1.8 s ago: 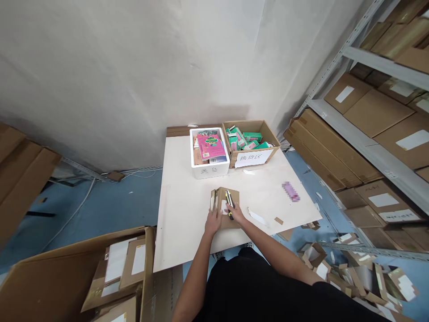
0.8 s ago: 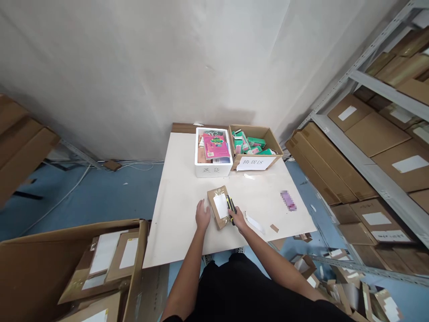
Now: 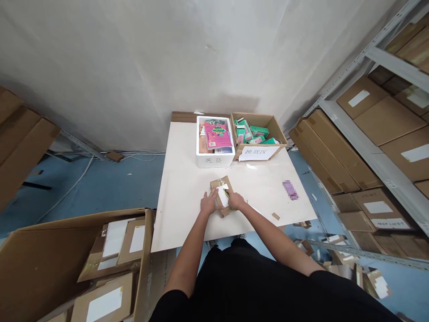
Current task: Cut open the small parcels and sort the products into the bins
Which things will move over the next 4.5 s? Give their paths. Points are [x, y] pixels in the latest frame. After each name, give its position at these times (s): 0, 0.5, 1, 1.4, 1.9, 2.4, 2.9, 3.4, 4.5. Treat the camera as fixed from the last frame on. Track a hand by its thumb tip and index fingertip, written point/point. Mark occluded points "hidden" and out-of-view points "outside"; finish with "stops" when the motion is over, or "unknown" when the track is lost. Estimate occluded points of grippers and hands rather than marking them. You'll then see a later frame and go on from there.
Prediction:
small taped cardboard parcel: [223, 196] [225, 195] [224, 197] [227, 198] [228, 197] [229, 199] [229, 197] [230, 200] [234, 193]
yellow and black utility knife: [228, 195] [242, 204] [239, 189] [250, 192] [247, 199] [249, 201] [250, 199] [249, 202] [245, 176]
left hand: [223, 207]/[218, 190] [226, 206]/[220, 191] [234, 207]/[221, 197] [231, 207]/[231, 196] [233, 206]/[232, 196] [233, 207]/[231, 197] [233, 206]/[231, 197] [233, 208]/[231, 199] [224, 205]/[227, 197]
right hand: [226, 203]/[226, 191] [242, 210]/[240, 200] [235, 197]/[240, 184] [251, 194]/[252, 187] [249, 205]/[246, 199] [251, 209]/[248, 203] [254, 204]/[250, 198] [254, 210]/[247, 202] [241, 180]/[249, 173]

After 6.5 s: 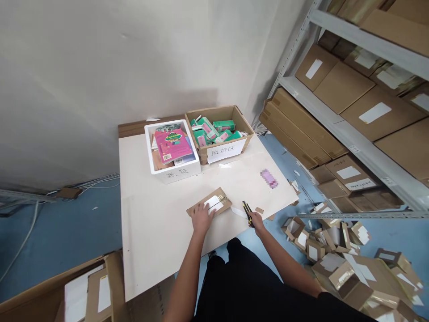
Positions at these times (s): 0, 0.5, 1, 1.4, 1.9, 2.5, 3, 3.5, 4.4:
small taped cardboard parcel: [210, 205] [209, 205] [211, 210] [209, 209] [206, 214] [190, 219] [189, 220] [189, 220] [191, 215]
yellow and black utility knife: [248, 212] [252, 192] stops
left hand: [213, 210]/[208, 202] [209, 206]/[199, 198] [200, 209]/[199, 214] [197, 213]/[195, 213] [191, 213]/[190, 211] [170, 226]/[170, 224] [177, 230]/[179, 222] [192, 246]/[188, 244] [191, 242]/[193, 242]
right hand: [248, 210]/[249, 214] [252, 198]/[254, 193] [220, 198]/[223, 187] [215, 208]/[217, 189] unknown

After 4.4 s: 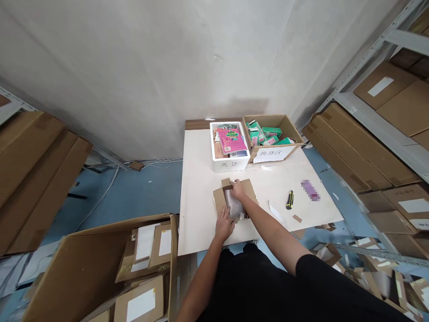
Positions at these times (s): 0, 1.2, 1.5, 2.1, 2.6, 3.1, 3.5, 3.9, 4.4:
small taped cardboard parcel: [235, 200] [233, 200] [214, 198] [206, 197] [201, 198] stops
translucent plastic wrap: [234, 205] [230, 208] [232, 193] [253, 197] [257, 196] [274, 215] stops
flat peach-colored packet: hidden hidden [236, 198] [244, 198] [249, 198] [248, 197] [255, 193] [266, 176] [260, 168]
left hand: [233, 223]/[234, 223] [225, 220]/[229, 217] [207, 216]/[211, 215] [204, 220]/[204, 210] [240, 212]/[243, 206] [246, 204]/[243, 201] [256, 196]/[252, 195] [267, 183]/[257, 175] [276, 177]/[268, 168]
right hand: [232, 190]/[229, 182] [232, 205]/[228, 202] [239, 185]/[238, 182] [247, 212]/[247, 199] [261, 203]/[264, 194] [256, 216]/[251, 202] [261, 197]/[258, 190] [282, 181]/[275, 174] [275, 181]/[268, 171]

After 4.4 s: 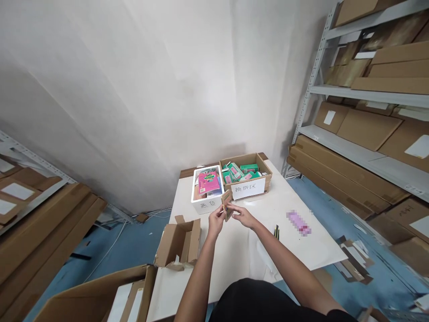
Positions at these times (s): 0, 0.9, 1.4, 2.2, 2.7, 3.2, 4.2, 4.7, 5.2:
small taped cardboard parcel: [180, 243] [180, 243] [180, 243] [180, 243] [180, 243] [180, 243] [191, 249] [210, 230] [314, 241]
translucent plastic wrap: [260, 258] [260, 258] [260, 258] [260, 258] [262, 250] [256, 247] [224, 238] [207, 233] [314, 246]
flat peach-colored packet: [227, 204] [230, 205] [220, 203] [210, 178] stops
left hand: [229, 211]/[227, 203] [227, 211]/[223, 204] [212, 207]/[210, 201] [213, 205]/[211, 200] [261, 263]/[256, 253] [254, 262]/[255, 248] [178, 281]/[182, 270] [198, 254]/[204, 251] [295, 264]/[298, 266]
right hand: [231, 215]/[228, 206] [239, 210]/[239, 202] [225, 205]/[225, 201] [235, 204]/[235, 199] [265, 259]/[264, 244] [253, 248]/[252, 247] unknown

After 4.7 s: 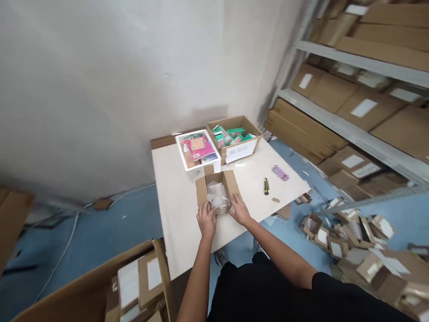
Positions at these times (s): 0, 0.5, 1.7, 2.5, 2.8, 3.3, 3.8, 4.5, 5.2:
small taped cardboard parcel: [217, 192] [300, 180] hidden hidden hidden hidden hidden hidden hidden
translucent plastic wrap: [217, 195] [300, 183] hidden hidden hidden hidden hidden hidden hidden
small cardboard parcel with white label: [151, 276] [151, 276] [151, 276] [151, 276] [151, 276] [161, 278] [164, 287] [142, 321] [232, 196]
left hand: [214, 213]/[218, 210] [296, 197]/[297, 197] [304, 197]/[306, 186] outside outside [174, 285]/[164, 281] [172, 301]/[158, 303] outside [228, 208]/[224, 201]
right hand: [230, 211]/[228, 202] [310, 203]/[307, 201] [314, 188]/[311, 179] [181, 299]/[161, 301] [160, 307]/[136, 311] [162, 261]/[148, 261] [164, 272]/[152, 270] [155, 292]/[136, 289] unknown

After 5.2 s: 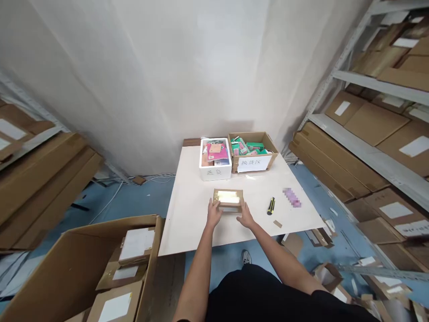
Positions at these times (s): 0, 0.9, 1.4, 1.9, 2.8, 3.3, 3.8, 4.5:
yellow and black utility knife: [271, 206] [271, 206] [271, 206] [271, 206] [260, 189] hidden hidden [263, 194]
small cardboard parcel with white label: [228, 200] [235, 185] [235, 190] [236, 193] [247, 202] [248, 199] [250, 198] [245, 202]
left hand: [220, 210]/[219, 202] [230, 205]/[228, 199] [232, 202]/[228, 191] [233, 198]/[233, 186] [245, 208]/[242, 193] [249, 206]/[243, 191] [249, 204]/[243, 191] [249, 207]/[247, 200]

